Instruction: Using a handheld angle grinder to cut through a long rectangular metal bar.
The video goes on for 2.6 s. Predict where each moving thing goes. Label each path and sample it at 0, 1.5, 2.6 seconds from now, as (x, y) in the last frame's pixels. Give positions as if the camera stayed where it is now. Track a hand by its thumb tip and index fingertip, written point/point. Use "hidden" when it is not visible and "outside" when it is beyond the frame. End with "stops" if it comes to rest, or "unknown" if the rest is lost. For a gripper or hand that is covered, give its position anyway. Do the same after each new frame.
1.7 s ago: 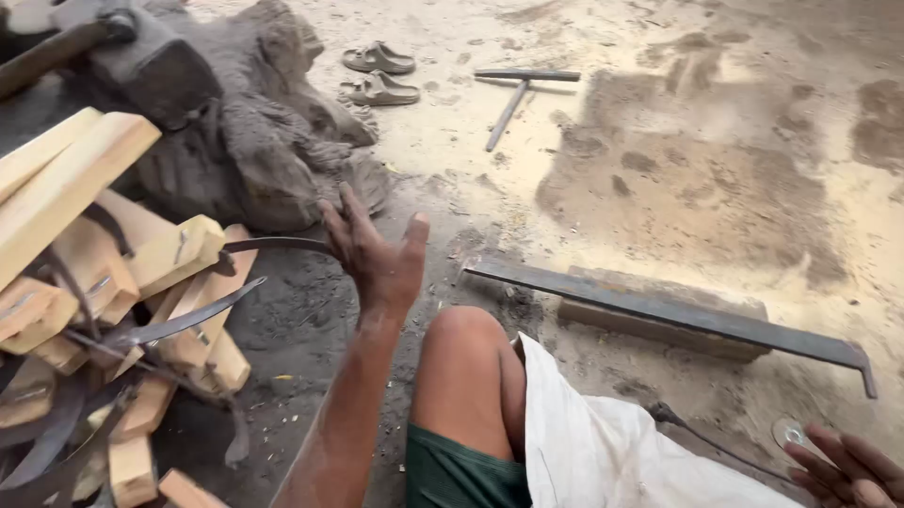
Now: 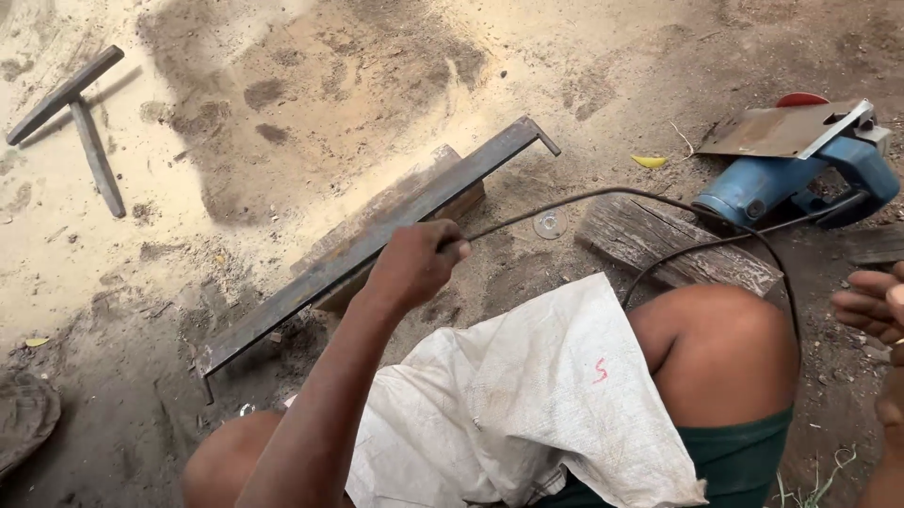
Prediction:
blue handheld grinder: (794, 162) (561, 78) (341, 171)
black power cord with plug: (664, 200) (579, 224) (579, 224)
left hand: (453, 247)/(446, 250) (286, 279)/(282, 272) (419, 187)/(389, 142)

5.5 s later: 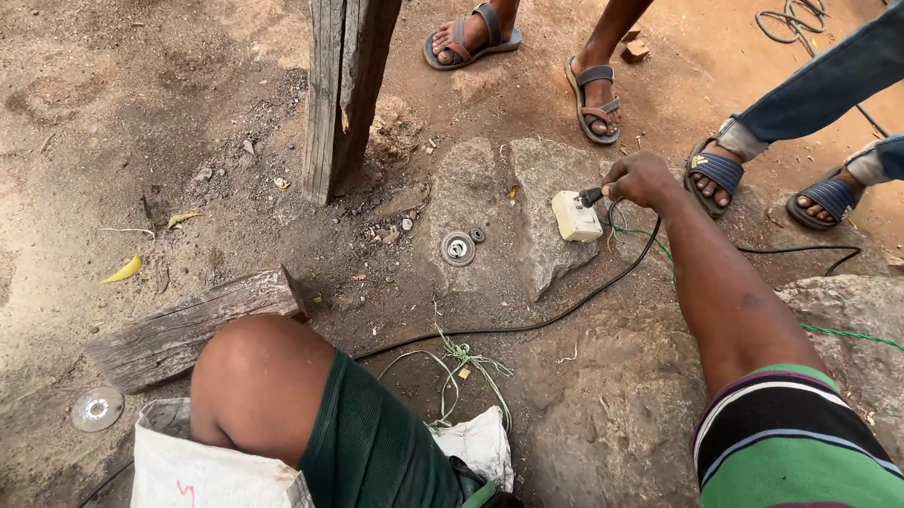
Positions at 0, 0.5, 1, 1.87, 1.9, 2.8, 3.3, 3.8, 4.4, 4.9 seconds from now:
blue handheld grinder: hidden hidden hidden outside outside (88, 354) (111, 383) (89, 423) (62, 437) (31, 441)
black power cord with plug: (544, 323) (543, 327) outside outside outside (168, 459) (191, 466) (175, 491) (158, 503) (139, 504)
right hand: (609, 197)/(606, 184) (606, 194)/(602, 189) (503, 201)/(502, 170) outside outside (117, 340)/(104, 315) (124, 362)/(111, 341) (93, 406)/(84, 382) (68, 418)/(52, 404) outside

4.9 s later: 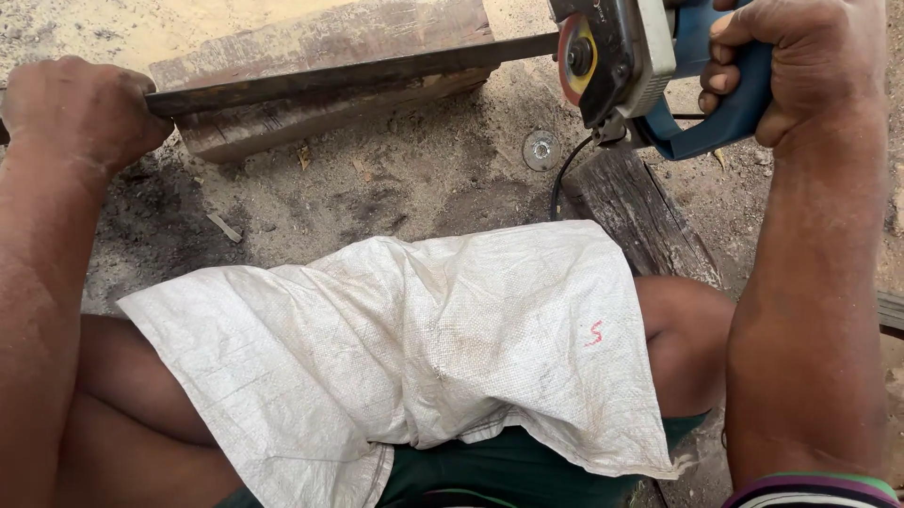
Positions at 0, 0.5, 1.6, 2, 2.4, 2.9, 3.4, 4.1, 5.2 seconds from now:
blue handheld grinder: (657, 68) (647, 66) (643, 64) (662, 69) (681, 81) (680, 92) (669, 100) (663, 101) (662, 94)
long flat metal bar with end pins: (268, 87) (273, 95) (234, 115) (242, 108) (257, 113) (275, 112) (276, 112) (269, 111) (263, 109)
black power cord with plug: (561, 175) (556, 180) (565, 193) (598, 190) (618, 199) (623, 206) (609, 212) stops
left hand: (174, 116)/(123, 113) (182, 118)/(142, 115) (184, 119)/(156, 134) (206, 116)/(184, 118) (197, 109)/(189, 119) (209, 115)/(199, 121) (204, 109)/(197, 116) (202, 109)/(199, 114) (211, 111)/(195, 121)
right hand: (731, 31)/(729, 21) (718, 22)/(719, 4) (697, 45)/(703, 30) (710, 51)/(711, 26) (715, 55)/(719, 54) (708, 63)/(718, 62) (701, 72)/(708, 64) (692, 73)/(700, 68) (691, 77)/(695, 68)

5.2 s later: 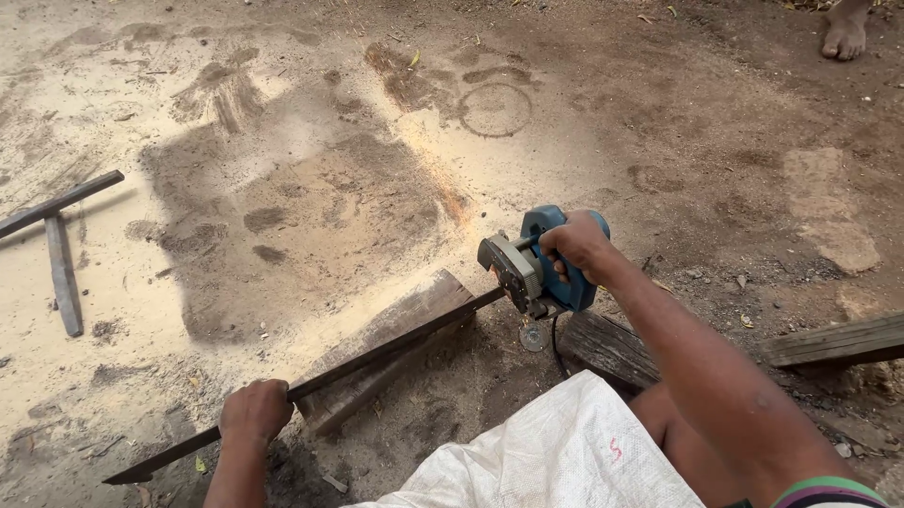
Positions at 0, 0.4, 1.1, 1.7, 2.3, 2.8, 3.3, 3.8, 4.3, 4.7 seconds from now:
blue handheld grinder: (540, 264) (539, 266) (534, 257) (530, 258) (530, 256) (520, 235) (552, 279) (540, 294) (526, 289) (526, 285)
black power cord with plug: (554, 343) (554, 343) (555, 340) (554, 340) (555, 341) (549, 324) (521, 346) (531, 355) (521, 359) (522, 361)
left hand: (286, 399)/(277, 410) (289, 397)/(276, 413) (286, 419)/(282, 419) (284, 425)/(278, 428) (286, 426)/(281, 428) (288, 408)/(275, 416) (253, 423)/(256, 402) (265, 405)/(266, 407) (273, 418)/(273, 421) (274, 419)/(276, 422)
right hand: (547, 250)/(547, 244) (546, 250)/(546, 245) (545, 245)/(545, 238) (542, 245)/(541, 236) (541, 244)/(541, 237) (535, 219)/(536, 212) (579, 275)/(575, 260) (554, 292)/(553, 279) (544, 290)/(542, 277) (540, 285)/(540, 275)

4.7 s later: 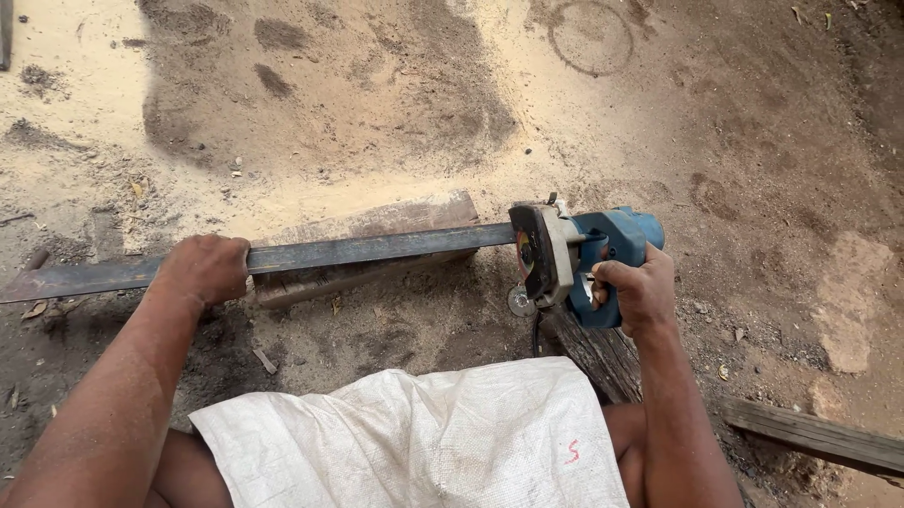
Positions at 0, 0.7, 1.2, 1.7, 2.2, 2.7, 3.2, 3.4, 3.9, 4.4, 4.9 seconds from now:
blue handheld grinder: (582, 260) (573, 255) (566, 253) (569, 250) (569, 244) (572, 241) (565, 241) (611, 251) (616, 262) (594, 256) (572, 237)
long flat metal bar with end pins: (280, 258) (274, 258) (270, 260) (272, 259) (274, 258) (276, 257) (270, 258) (259, 256) (262, 245) (261, 242) (258, 263)
black power cord with plug: (537, 334) (533, 336) (526, 337) (529, 335) (529, 332) (532, 332) (531, 330) (532, 319) (538, 316) (541, 321) (530, 324)
left hand: (232, 264)/(232, 267) (232, 263)/(231, 267) (230, 264)/(233, 269) (232, 264)/(237, 268) (234, 264)/(239, 265) (239, 266)/(244, 264) (238, 263)/(239, 264) (212, 279)/(214, 287) (220, 288)/(210, 275) (230, 262)/(207, 258) (247, 280)/(228, 271)
right hand: (600, 269)/(604, 257) (592, 258)/(596, 249) (586, 251)/(591, 243) (588, 245)/(592, 239) (589, 236)/(595, 231) (593, 235)/(596, 228) (594, 241)/(597, 228) (636, 264)/(638, 248) (644, 273)/(646, 254) (625, 263)/(626, 244) (606, 228)/(605, 211)

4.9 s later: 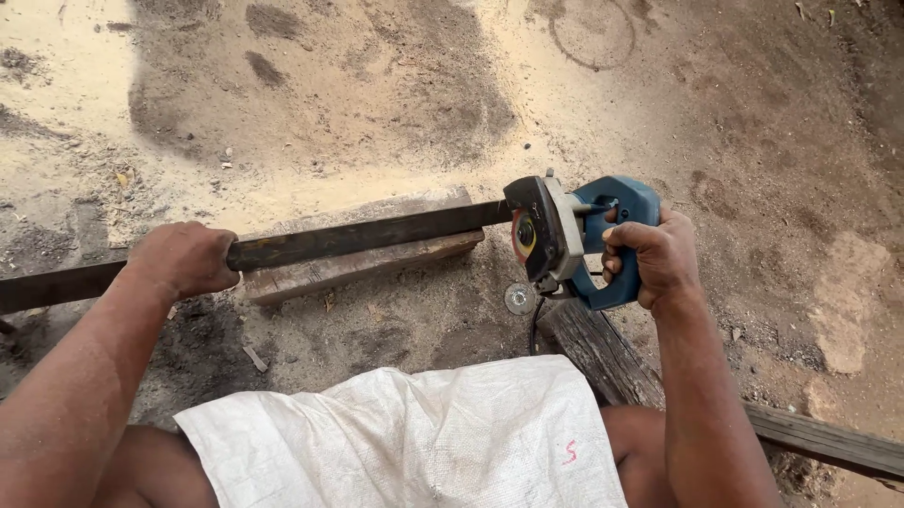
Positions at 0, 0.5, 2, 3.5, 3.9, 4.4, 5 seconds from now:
blue handheld grinder: (579, 238) (554, 211) (541, 207) (532, 201) (530, 197) (525, 165) (631, 260)
black power cord with plug: (534, 325) (520, 314) (511, 317) (503, 318) (505, 318) (513, 300) (542, 327)
left hand: (240, 272)/(220, 262) (239, 272)/(227, 258) (227, 275)/(223, 265) (215, 281)/(215, 275) (217, 286)/(217, 280) (216, 290)/(215, 279) (210, 266)/(210, 259)
right hand: (614, 231)/(614, 214) (583, 203)/(583, 189) (561, 203)/(564, 196) (551, 196)/(554, 189) (548, 193)/(550, 186) (541, 159)/(546, 151) (667, 269)/(668, 247)

